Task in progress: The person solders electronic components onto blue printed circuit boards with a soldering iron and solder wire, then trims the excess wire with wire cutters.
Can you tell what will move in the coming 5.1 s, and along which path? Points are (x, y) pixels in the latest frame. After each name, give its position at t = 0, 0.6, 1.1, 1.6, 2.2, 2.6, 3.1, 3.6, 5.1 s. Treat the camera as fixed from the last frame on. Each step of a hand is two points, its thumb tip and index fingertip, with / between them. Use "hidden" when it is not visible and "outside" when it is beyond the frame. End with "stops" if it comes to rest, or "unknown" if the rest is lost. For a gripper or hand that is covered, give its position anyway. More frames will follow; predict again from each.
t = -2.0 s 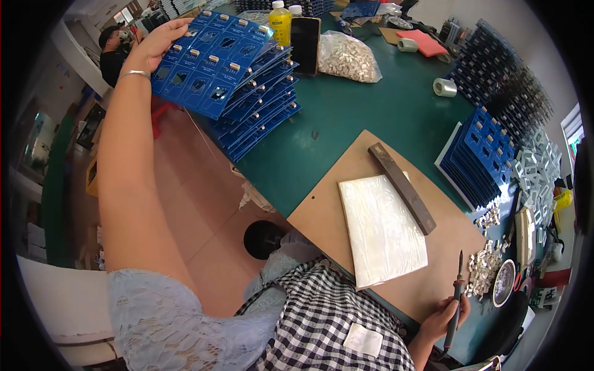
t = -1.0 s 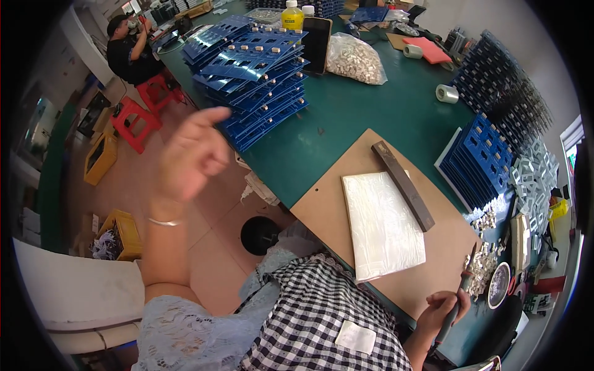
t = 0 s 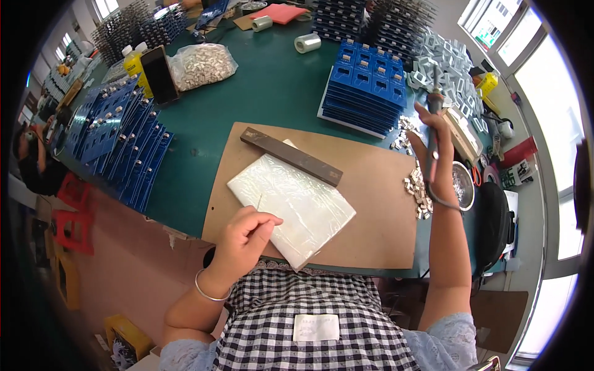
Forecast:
gray and red soldering iron: (434, 121) (409, 105) (425, 84) (412, 103) (414, 112) (352, 218) (327, 233) (330, 243) (465, 231)
brown metal bar: (291, 156) (291, 156) (291, 156) (291, 156) (291, 156) (291, 156) (274, 141) (258, 129) (258, 129)
white pad with cardboard backing: (291, 206) (291, 206) (291, 206) (291, 206) (291, 206) (291, 206) (290, 206) (289, 220) (291, 64)
thin solder wire: (259, 201) (257, 213) (253, 212) (254, 212) hidden hidden hidden hidden hidden
left hand: (277, 229)/(281, 228) (262, 230)/(267, 225) (259, 228)/(264, 225) (258, 228)/(264, 223) (212, 179)/(219, 172) (246, 156)/(250, 124) (236, 146)/(235, 129) (214, 149)/(216, 145) (220, 56)/(236, 52)
right hand: (409, 135)/(422, 122) (396, 106)/(399, 100) (411, 80)/(415, 73) (400, 102)/(401, 93) (398, 110)/(405, 106) (337, 251)/(347, 236) (319, 272)/(322, 249) (319, 270)/(324, 265) (470, 230)/(457, 218)

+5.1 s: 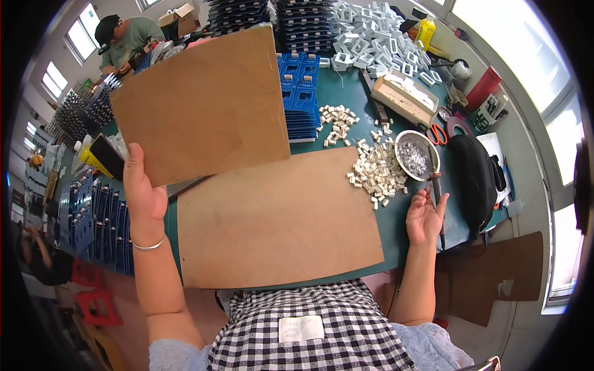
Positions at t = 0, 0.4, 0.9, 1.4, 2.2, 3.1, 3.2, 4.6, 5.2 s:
blue circuit board panel: (297, 83) (297, 83) (297, 83) (297, 83) (277, 86) (186, 316) (188, 332) (274, 250) (255, 249)
white pad with cardboard backing: (204, 107) (249, 161) (300, 17) (283, 65) (279, 57) (161, 257) (160, 283) (315, 244) (276, 242)
thin solder wire: hidden hidden (190, 67) (195, 89) (202, 117) hidden hidden hidden (172, 256)
left hand: (129, 143)/(145, 127) (178, 147)/(197, 142) outside (250, 57)/(248, 66) (238, 39)/(244, 46) (135, 282)/(173, 275) (154, 318)/(194, 310) (305, 250)/(299, 214) (284, 271)/(289, 238)
right hand: (448, 194)/(428, 187) (399, 183)/(381, 182) (341, 5)/(340, 9) (318, 62)/(326, 63) (317, 39)/(325, 36) (188, 243)/(194, 193) (184, 274)/(191, 225) (320, 274)/(325, 235) (320, 301)/(306, 285)

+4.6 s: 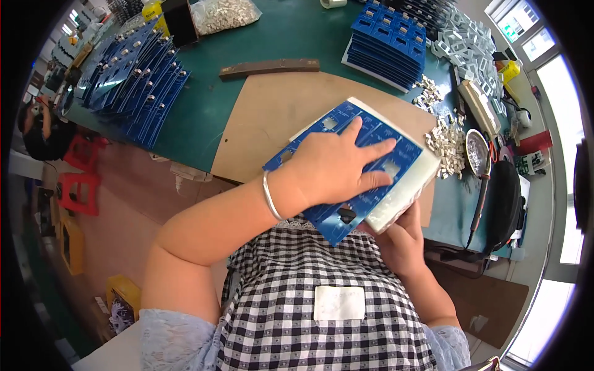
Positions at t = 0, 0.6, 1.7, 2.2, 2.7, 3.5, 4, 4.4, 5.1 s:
blue circuit board panel: (348, 167) (320, 160) (325, 157) (317, 161) stops
gray and red soldering iron: (482, 193) (482, 193) (482, 193) (482, 193) (482, 193) (482, 193) (482, 193) (475, 199) (393, 245)
brown metal bar: (269, 67) (269, 67) (268, 66) (338, 120) (338, 127) (332, 141) stops
white pad with cardboard backing: (397, 176) (359, 157) stops
thin solder wire: hidden (219, 128) (218, 134) (222, 139) (220, 141) (333, 173) (304, 176) (281, 179) (314, 218)
left hand: (385, 178)/(387, 143) (340, 196)/(363, 164) (342, 194)/(347, 158) (344, 193)/(343, 159) (338, 191)/(328, 159) (311, 182)/(319, 167) (197, 119)/(202, 109) (249, 183)/(251, 180) (289, 228)/(290, 228)
right hand: (379, 213)/(393, 179) (375, 240)/(358, 220) (301, 76)/(299, 61) (363, 152)/(367, 146) (352, 158)/(360, 135) (351, 178)/(352, 165) (483, 221)/(477, 209) (479, 219)/(478, 213) (404, 259)/(414, 245)

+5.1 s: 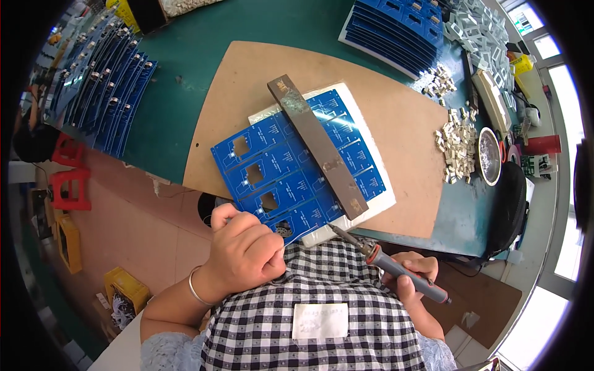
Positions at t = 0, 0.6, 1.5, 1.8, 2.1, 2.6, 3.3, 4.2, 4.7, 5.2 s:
gray and red soldering iron: (388, 263) (382, 265) (379, 260) (382, 264) (385, 265) (387, 259) (381, 255) (380, 244) (372, 242) (371, 241)
thin solder wire: (299, 236) (301, 237) (303, 231) (305, 236) (301, 229) (301, 228) (309, 222) (294, 204) (298, 206) (299, 202)
left hand: (272, 246)/(272, 250) (277, 245)/(276, 252) (278, 240)/(279, 244) (278, 243)/(281, 246) (278, 237)/(280, 241) (278, 237)/(281, 239) (287, 231)/(290, 232) (273, 214)/(277, 212) (281, 216)/(284, 213) (279, 211)/(283, 208)
right hand: (398, 279)/(410, 261) (391, 280)/(396, 259) (388, 276)/(394, 255) (390, 281)/(398, 259) (393, 281)/(401, 261) (394, 278)/(401, 256) (389, 270)/(396, 252) (389, 266)/(396, 242) (380, 260)/(387, 238) (378, 257)/(385, 236)

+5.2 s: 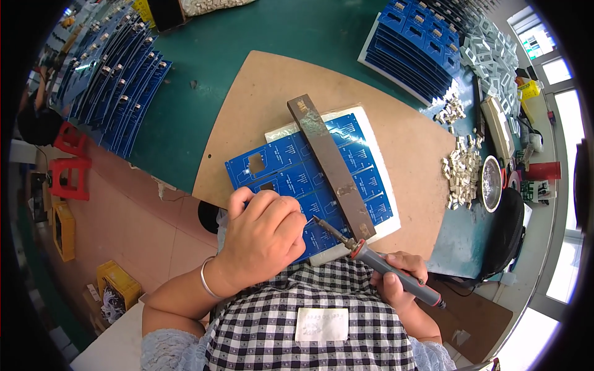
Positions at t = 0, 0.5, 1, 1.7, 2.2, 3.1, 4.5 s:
gray and red soldering iron: (375, 262) (379, 259) (377, 254) (397, 225) (373, 244) (369, 241) (386, 226)
thin solder wire: (309, 221) (314, 216) (316, 206) (308, 194) (300, 198) (300, 198) (285, 200)
left hand: (289, 228)/(294, 226) (295, 224)/(300, 222) (296, 215)/(301, 214) (294, 200)/(290, 200) (287, 203)/(280, 210) (289, 200)/(284, 207) (255, 210)/(253, 212)
right hand: (381, 277)/(388, 257) (387, 276)/(395, 256) (382, 271)/(391, 252) (394, 265)/(410, 234) (375, 257)/(384, 241) (370, 253)/(379, 239) (390, 256)/(388, 226)

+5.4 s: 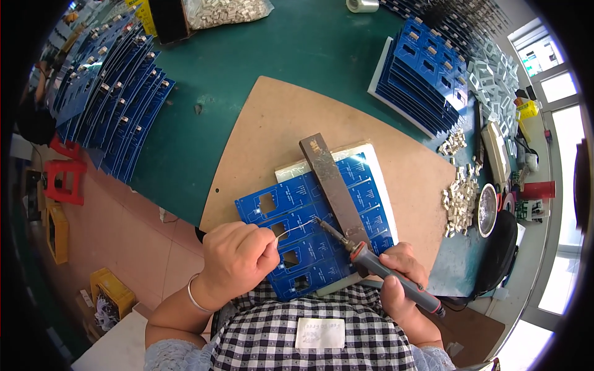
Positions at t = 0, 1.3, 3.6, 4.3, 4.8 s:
gray and red soldering iron: (375, 265) (372, 253) (369, 235) (441, 182) (428, 207)
thin solder wire: (295, 228) (288, 218) (297, 193) (289, 184) hidden
left hand: (268, 238)/(267, 241) (261, 230)/(261, 234) (279, 206)/(279, 205) (272, 191)/(271, 193) (323, 180)/(329, 188)
right hand: (380, 278)/(379, 259) (377, 267)/(377, 247) (375, 246)/(372, 226) (441, 205)/(448, 174) (431, 220)/(432, 204)

